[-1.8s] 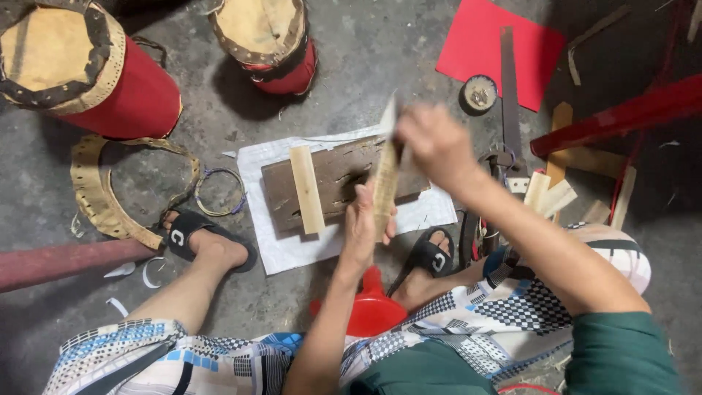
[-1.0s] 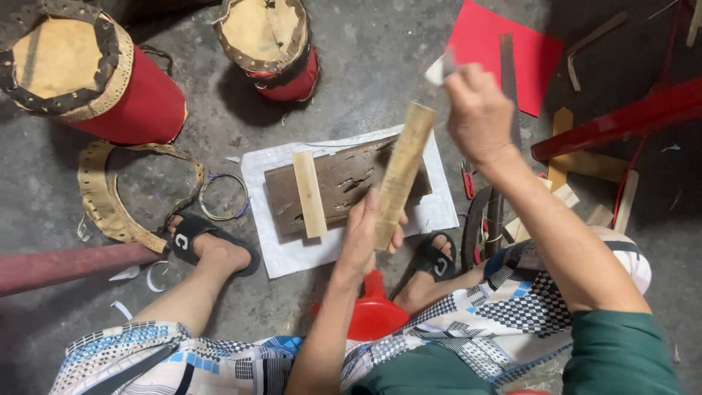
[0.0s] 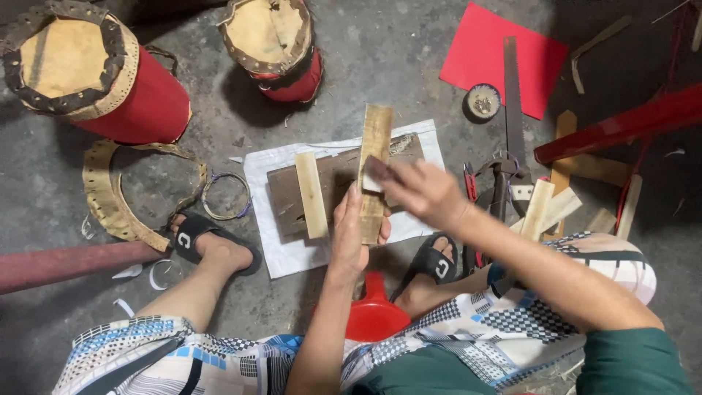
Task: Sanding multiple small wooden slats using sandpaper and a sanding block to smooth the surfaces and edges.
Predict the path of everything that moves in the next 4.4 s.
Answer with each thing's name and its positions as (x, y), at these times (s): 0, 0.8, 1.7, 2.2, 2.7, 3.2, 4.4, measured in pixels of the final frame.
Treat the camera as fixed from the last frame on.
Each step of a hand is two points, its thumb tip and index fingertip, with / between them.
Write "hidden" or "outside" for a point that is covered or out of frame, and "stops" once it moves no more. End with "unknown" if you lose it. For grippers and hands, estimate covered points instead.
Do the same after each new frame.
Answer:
brownish mottled wooden slat: (374, 173) (377, 163) (384, 175) (367, 170) (359, 168) (364, 175) (318, 185)
maroon sandpaper with white backing: (375, 173) (457, 79) (382, 133) (442, 84) (374, 169) (368, 182) (486, 62)
left hand: (351, 186)/(376, 187) (368, 190)/(377, 160) (360, 189)/(389, 179) (361, 190)/(384, 172) (336, 179)/(368, 180) (343, 180)/(363, 193) (334, 203)/(297, 179)
right hand: (384, 178)/(382, 177) (458, 109)/(449, 87) (394, 145)/(381, 135) (448, 110)/(432, 90) (394, 174)/(379, 169) (378, 188)/(367, 177) (485, 88)/(481, 71)

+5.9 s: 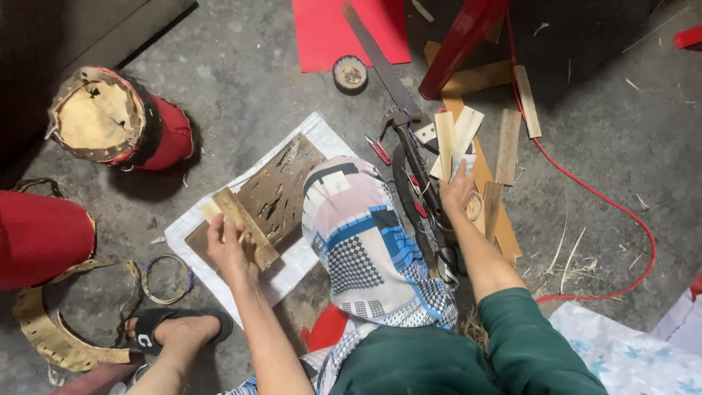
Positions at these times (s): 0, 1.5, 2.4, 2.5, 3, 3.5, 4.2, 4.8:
pale yellow wooden slat: (445, 146) (186, 211) (269, 178) (236, 176) (274, 190) (279, 192) (296, 192) (298, 194)
maroon sandpaper with white backing: (464, 165) (271, 170) (337, 124) (337, 123) (338, 127) (315, 151) (315, 190) (310, 201)
left hand: (228, 220)/(220, 216) (195, 226)/(237, 196) (304, 205)/(268, 186) (288, 204)/(258, 181) (278, 203)/(327, 198) (281, 200)/(332, 198) (287, 199)/(323, 196) (289, 202)/(322, 201)
right hand: (441, 181)/(466, 160) (288, 196)/(269, 174) (347, 129)/(334, 127) (350, 124)/(336, 122) (355, 125)/(330, 111) (326, 171)/(297, 162) (328, 184)/(314, 183) (321, 204)/(316, 200)

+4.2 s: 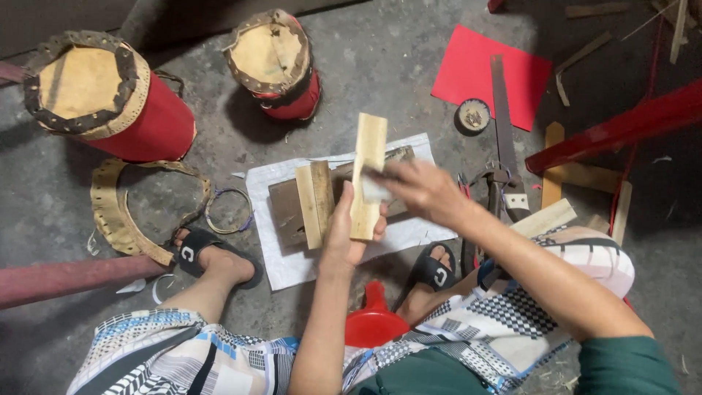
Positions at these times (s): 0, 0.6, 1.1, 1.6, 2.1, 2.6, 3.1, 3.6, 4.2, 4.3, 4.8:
pale yellow wooden slat: (367, 177) (363, 180) (382, 190) (369, 179) (364, 175) (378, 185) (366, 175) (374, 178) (356, 172) (365, 173) (377, 175)
maroon sandpaper with white backing: (375, 182) (360, 191) (386, 130) (369, 174) (365, 161) (385, 127) (365, 174) (388, 119) (355, 180) (362, 169) (384, 123)
left hand: (341, 182)/(374, 191) (338, 186)/(369, 196) (353, 187)/(387, 207) (343, 185)/(375, 200) (340, 181)/(373, 197) (355, 184)/(387, 202) (338, 179)/(377, 206) (350, 186)/(382, 206) (335, 182)/(368, 201) (342, 182)/(376, 199) (353, 184)/(388, 204)
right hand: (392, 180)/(376, 175) (372, 197)/(366, 192) (390, 136)/(382, 124) (379, 180)/(376, 178) (384, 161)/(368, 151) (386, 140)/(382, 122) (376, 173)/(368, 171) (396, 123)/(382, 108) (357, 209)/(356, 179) (372, 172)/(366, 162) (395, 127)/(386, 114)

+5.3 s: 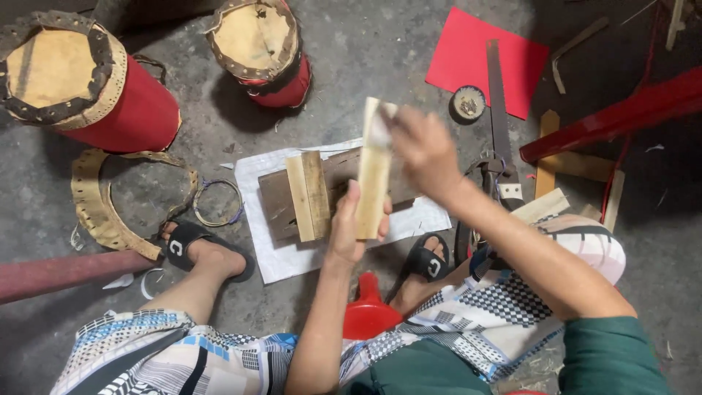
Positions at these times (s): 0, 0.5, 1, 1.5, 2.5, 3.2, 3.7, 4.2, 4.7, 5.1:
pale yellow wooden slat: (374, 169) (359, 165) (371, 173) (387, 169) (297, 150) (313, 159) (303, 165) (329, 168) (321, 160) (317, 166)
maroon sandpaper with white backing: (382, 125) (359, 170) (376, 121) (430, 72) (372, 182) (373, 160) (359, 161) (371, 172) (384, 177) (378, 174)
left hand: (349, 176)/(385, 201) (335, 174)/(369, 195) (343, 177)/(382, 206) (361, 185)/(393, 185) (349, 178)/(313, 157) (367, 185)/(317, 159) (357, 186)/(307, 161) (356, 189)/(334, 170) (362, 183)/(323, 162) (356, 181)/(322, 163)
right hand: (391, 129)/(385, 121) (362, 182)/(362, 169) (390, 124)/(380, 112) (444, 107)/(426, 74) (395, 198)/(371, 177) (385, 177)/(380, 153) (385, 186)/(382, 130) (396, 177)/(370, 149) (385, 173)/(395, 186) (371, 210)/(386, 146)

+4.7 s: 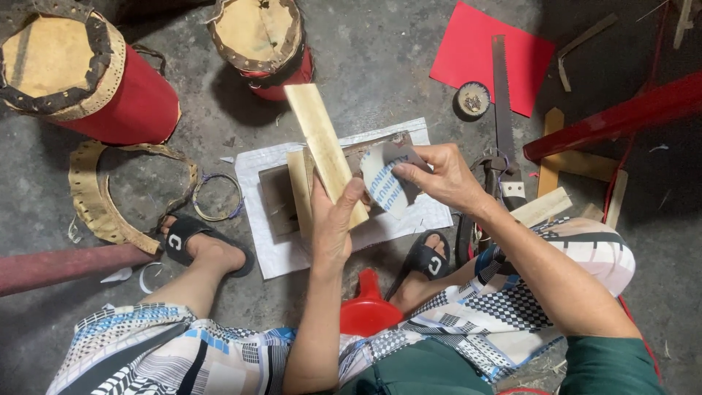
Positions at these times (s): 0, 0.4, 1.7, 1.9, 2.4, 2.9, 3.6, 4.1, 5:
pale yellow wooden slat: (326, 155) (322, 161) (371, 167) (376, 168) (373, 169) (379, 170) (377, 169) (366, 170) (383, 180)
maroon sandpaper with white backing: (389, 173) (384, 170) (374, 167) (378, 154) (378, 143) (386, 123) (392, 117) (364, 177) (394, 121)
left hand: (367, 179)/(327, 157) (362, 177)/(327, 158) (344, 173)/(377, 192) (349, 172)/(383, 195) (345, 173)/(378, 191) (349, 175)/(382, 192) (346, 175)/(381, 193) (341, 175)/(372, 190) (357, 181)/(385, 196)
right hand: (391, 170)/(401, 183) (376, 206)/(394, 142) (385, 157)/(376, 152) (390, 150)/(380, 144) (394, 138)/(386, 136) (401, 128)/(391, 123) (405, 123)/(396, 118) (377, 181)/(373, 177) (413, 128)/(400, 121)

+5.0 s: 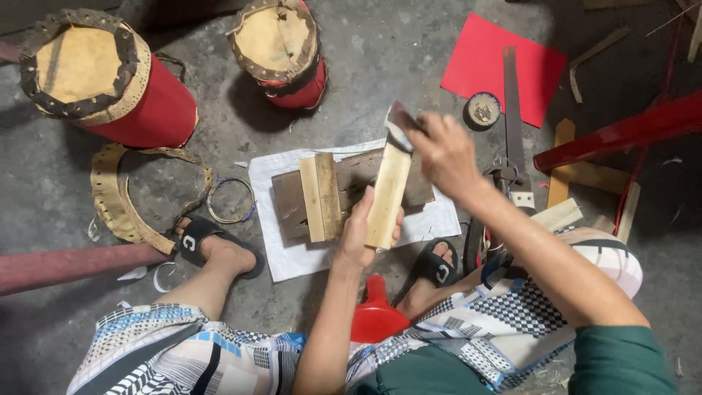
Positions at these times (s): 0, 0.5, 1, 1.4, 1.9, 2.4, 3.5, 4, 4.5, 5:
pale yellow wooden slat: (391, 184) (374, 177) (395, 183) (375, 169) (388, 175) (375, 172) (364, 173) (358, 170) (353, 165) (362, 167)
maroon sandpaper with white backing: (401, 126) (373, 179) (415, 110) (441, 89) (391, 136) (378, 165) (431, 100) (424, 122) (402, 148) (394, 163)
left hand: (365, 186)/(392, 200) (350, 184)/(377, 197) (369, 185)/(398, 202) (372, 185)/(378, 163) (380, 188)/(373, 164) (373, 185)/(357, 159) (362, 179)/(376, 188) (331, 173)/(378, 188) (329, 172)/(372, 182) (341, 177)/(372, 172)
right hand: (420, 133)/(408, 126) (388, 179)/(383, 178) (431, 114)/(419, 115) (448, 115)/(433, 94) (405, 139)/(407, 143) (389, 158)/(399, 163) (443, 119)/(422, 106) (434, 107)/(422, 125) (412, 149)/(394, 136) (398, 159)/(395, 145)

